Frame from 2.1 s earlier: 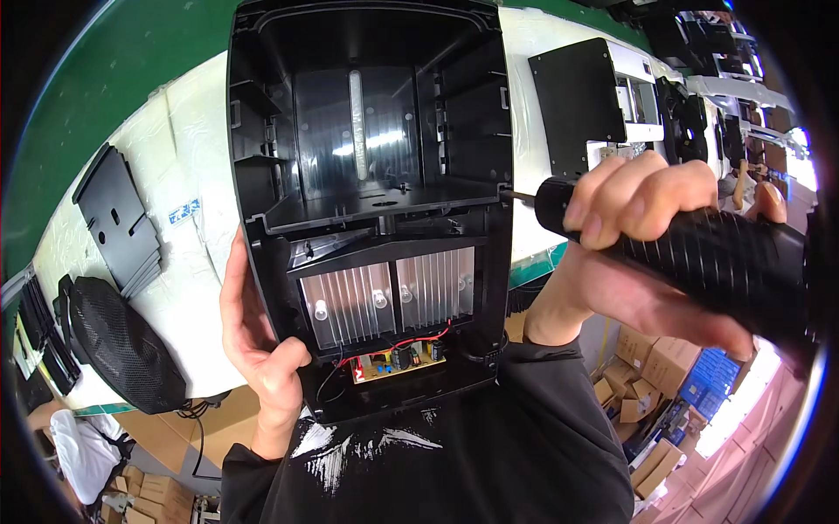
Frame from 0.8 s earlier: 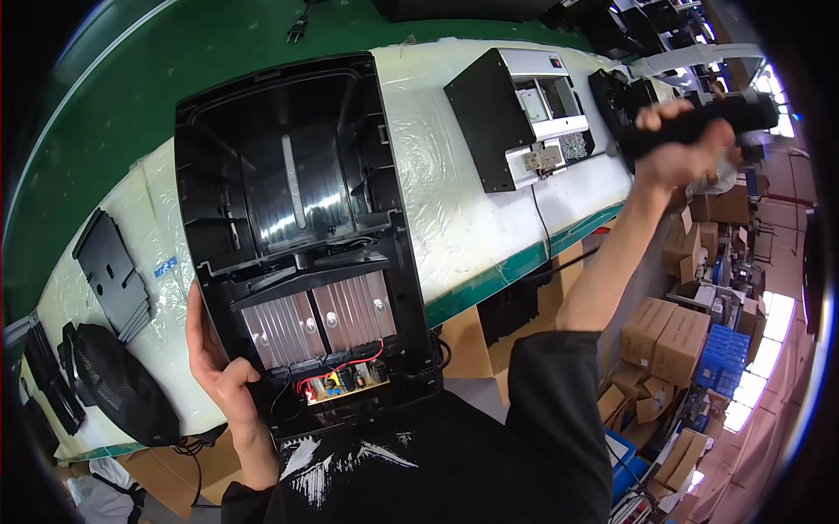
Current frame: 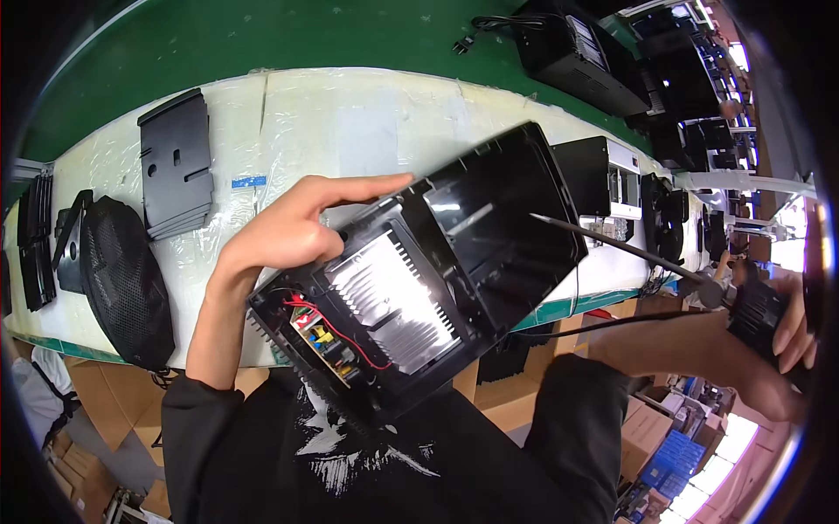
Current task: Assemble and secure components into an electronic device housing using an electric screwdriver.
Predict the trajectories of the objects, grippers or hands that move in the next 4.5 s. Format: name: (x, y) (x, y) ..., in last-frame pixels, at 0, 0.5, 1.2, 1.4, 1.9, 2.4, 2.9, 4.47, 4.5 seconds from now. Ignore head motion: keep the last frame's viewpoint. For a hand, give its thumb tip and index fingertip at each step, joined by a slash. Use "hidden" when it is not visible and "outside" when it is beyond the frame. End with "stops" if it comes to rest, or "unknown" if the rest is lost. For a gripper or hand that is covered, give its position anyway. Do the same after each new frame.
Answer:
black device housing with heat sinks: (426, 269) (417, 266) (424, 266) (428, 266) (400, 281) (388, 299) (429, 283) (469, 184) (469, 184)
black electric screwdriver: (714, 205) (711, 206) (621, 194) (625, 196) (601, 171) (580, 142) (736, 304) (686, 249) (700, 273)
left hand: (330, 251)/(410, 186) (339, 258)/(419, 195) (336, 258)/(413, 194) (337, 256)/(414, 192) (343, 256)/(413, 198) (251, 183)/(305, 138) (313, 346)/(241, 264) (402, 177)/(457, 146) (388, 244)/(432, 208)

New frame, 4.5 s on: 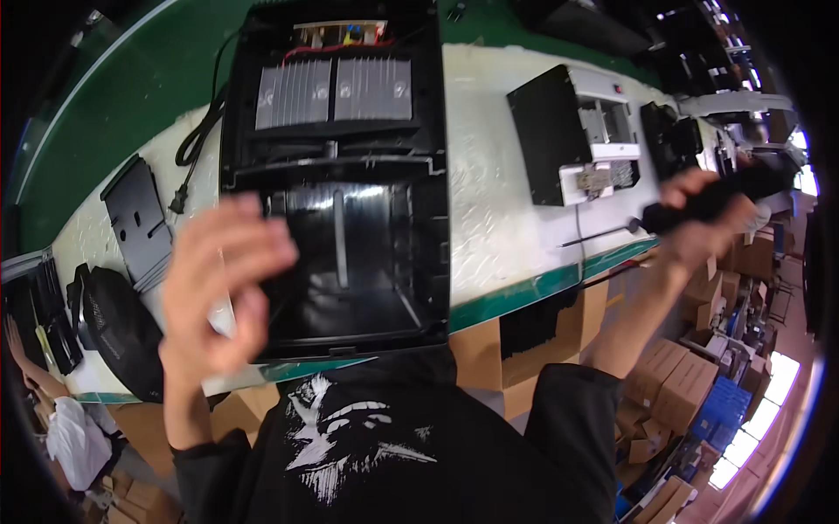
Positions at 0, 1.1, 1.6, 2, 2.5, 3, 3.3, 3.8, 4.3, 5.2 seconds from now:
black device housing with heat sinks: (338, 177) (333, 200) (334, 198) (328, 184) (341, 181) (362, 170) (361, 168) (358, 177) stops
black electric screwdriver: (714, 199) (586, 428) (560, 435) (547, 444) (732, 378) (729, 268) (709, 105) (770, 412) outside (354, 497)
left hand: (261, 276)/(290, 225) (350, 357)/(343, 323) (352, 355)/(346, 321) (355, 356)/(347, 325) (337, 356)/(315, 338) (378, 350)/(358, 340) (373, 347)/(354, 334) (380, 345)/(352, 327) (386, 353)/(356, 327) (387, 358)/(354, 331)
right hand: (749, 185)/(708, 156) (605, 455)/(584, 436) (635, 429)/(516, 411) (602, 424)/(505, 411) (743, 435)/(753, 357) (736, 314)/(712, 230) (732, 105)/(696, 93) unknown

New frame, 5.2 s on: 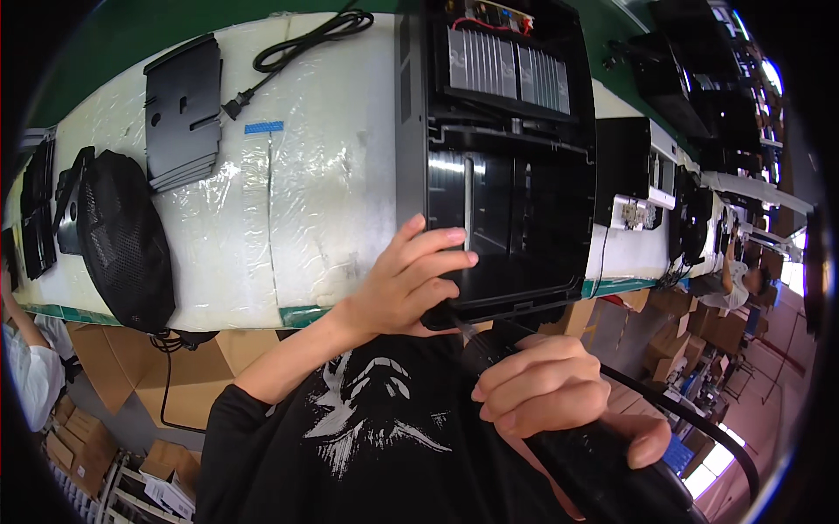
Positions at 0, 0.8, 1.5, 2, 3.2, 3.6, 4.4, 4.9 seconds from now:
black device housing with heat sinks: (501, 157) (504, 140) (513, 133) (534, 32) hidden hidden hidden hidden
black electric screwdriver: (570, 432) (723, 385) (630, 243) stops
black device housing with heat sinks: (662, 81) (662, 81) (662, 81) (662, 81) (680, 101) (671, 88) (518, 81) (472, 149)
bundled black power cord: (656, 60) (656, 60) (656, 60) (656, 60) (656, 60) (616, 86) (404, 242) (324, 296)
left hand: (469, 325)/(444, 290) (380, 132)/(371, 81) (447, 179)/(393, 104) (418, 59)/(438, 55) (459, 118)/(470, 111) (464, 109)/(473, 104) (340, 171)/(360, 144) (269, 281)/(254, 251)
right hand: (603, 472)/(515, 424) (736, 402)/(749, 351) (603, 254)/(610, 249) (700, 246)/(719, 127) (672, 109)/(684, 101) (670, 70)/(671, 58) (538, 260)/(546, 212) (456, 345)/(448, 326)

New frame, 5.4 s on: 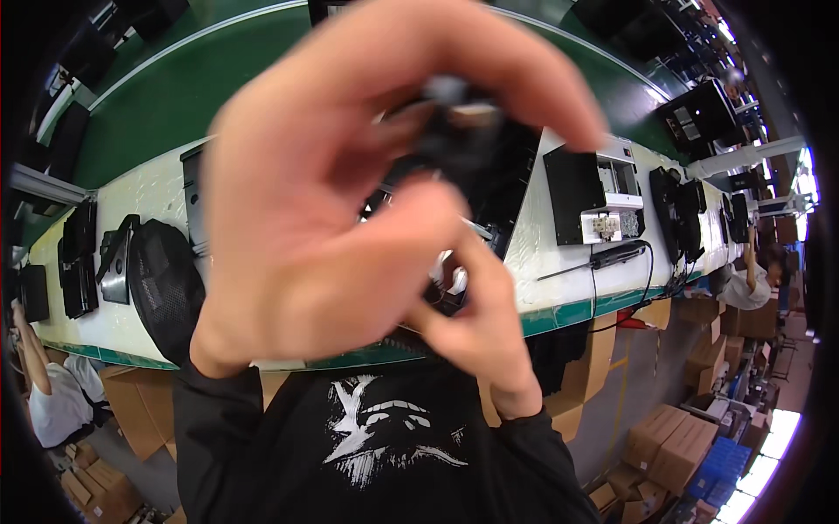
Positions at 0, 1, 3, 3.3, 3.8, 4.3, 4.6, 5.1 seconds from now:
black device housing with heat sinks: (485, 196) (431, 205) (444, 199) (414, 217) (413, 212) (413, 212) (411, 214) (419, 204)
black plastic divider plate: (194, 196) (194, 196) (194, 196) (194, 196) (196, 166) (460, 100) (434, 117) (417, 158)
bundled black power cord: (452, 131) (543, 385) hidden hidden hidden hidden hidden hidden
left hand: (408, 194)/(493, 113) (467, 336)/(473, 317) (399, 360)/(372, 282) (261, 185)/(217, 157) (179, 170)/(172, 145) (337, 230)/(301, 150) (351, 270)/(324, 185) (353, 252)/(337, 164)
right hand: (401, 296)/(424, 206) (537, 368)/(541, 352) (532, 285)/(535, 252) (505, 297)/(513, 252) (536, 254)/(535, 221) (502, 151)/(508, 126) (500, 147)/(506, 122) (490, 179)/(479, 149)

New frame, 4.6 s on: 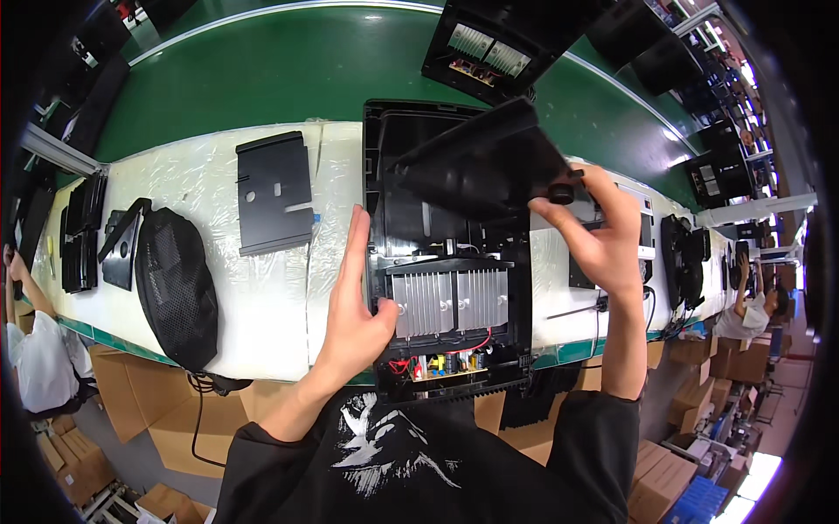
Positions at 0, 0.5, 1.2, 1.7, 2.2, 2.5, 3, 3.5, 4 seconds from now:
black device housing with heat sinks: (448, 255) (457, 246) stops
black plastic divider plate: (485, 164) (460, 200) (440, 210) (488, 151) (489, 169) (492, 173) (493, 173) (464, 213) (464, 209)
left hand: (380, 301)/(364, 213) (384, 283)/(379, 193) stops
right hand: (545, 205)/(555, 183) (528, 231)/(524, 204) (494, 227)/(479, 204) (608, 207)/(601, 169) (580, 209)/(574, 183) (583, 215)/(577, 189) (585, 216)/(578, 188) (566, 233)/(546, 209) (565, 233)/(543, 204)

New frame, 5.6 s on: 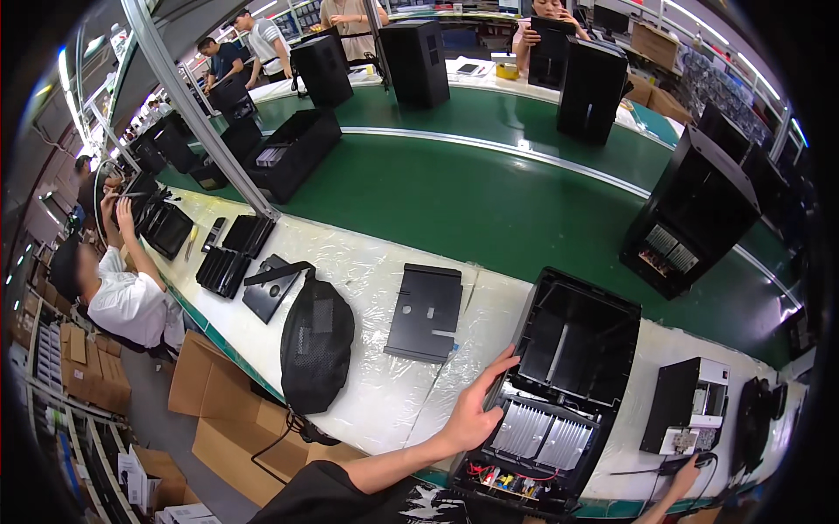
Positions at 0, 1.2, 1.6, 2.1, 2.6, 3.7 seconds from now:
black electric screwdriver: (684, 464) hidden (777, 388) hidden hidden outside
black device housing with heat sinks: (557, 393) (539, 394) (570, 396) (570, 399) (573, 404) (569, 407)
black plastic divider plate: (557, 390) (549, 393) (581, 382) stops
left hand: (498, 408)/(518, 359) (461, 429)/(474, 361) (493, 419)/(512, 358) (500, 418)/(521, 364) stops

